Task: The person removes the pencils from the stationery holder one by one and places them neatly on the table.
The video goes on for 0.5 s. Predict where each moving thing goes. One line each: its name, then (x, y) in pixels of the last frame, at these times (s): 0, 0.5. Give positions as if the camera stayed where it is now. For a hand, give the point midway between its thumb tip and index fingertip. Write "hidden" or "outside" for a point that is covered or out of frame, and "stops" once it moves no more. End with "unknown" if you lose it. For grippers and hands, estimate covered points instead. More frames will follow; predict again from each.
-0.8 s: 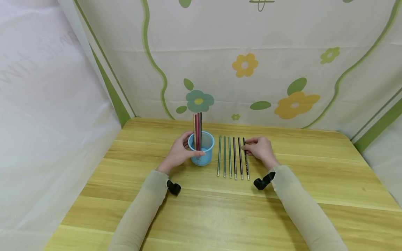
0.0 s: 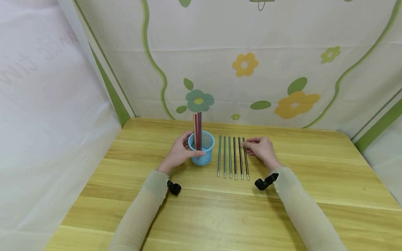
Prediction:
right hand: (246, 142) (235, 132)

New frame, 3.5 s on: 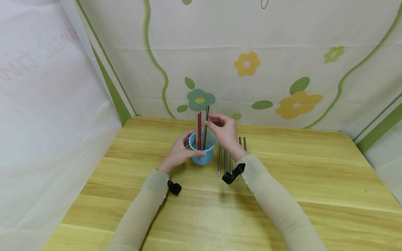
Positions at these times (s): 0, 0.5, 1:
black striped pencil: (206, 130) (211, 126) (218, 118)
right hand: (206, 119) (212, 115) (222, 108)

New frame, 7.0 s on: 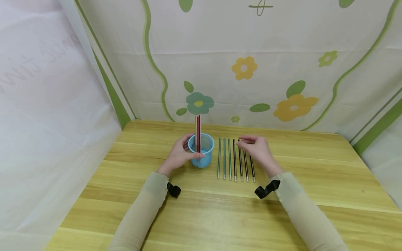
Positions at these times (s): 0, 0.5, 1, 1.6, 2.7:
right hand: (238, 140) (222, 136) (210, 133) (201, 130) (199, 129)

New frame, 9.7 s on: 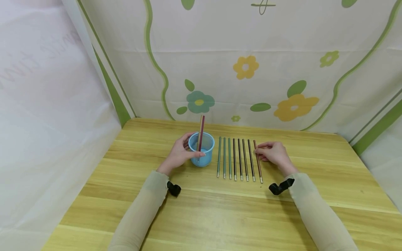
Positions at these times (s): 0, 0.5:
right hand: (257, 149) (253, 141)

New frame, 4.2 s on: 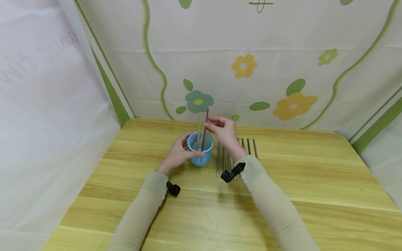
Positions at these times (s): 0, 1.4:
red striped pencil: (205, 132) (229, 114)
right hand: (206, 121) (236, 102)

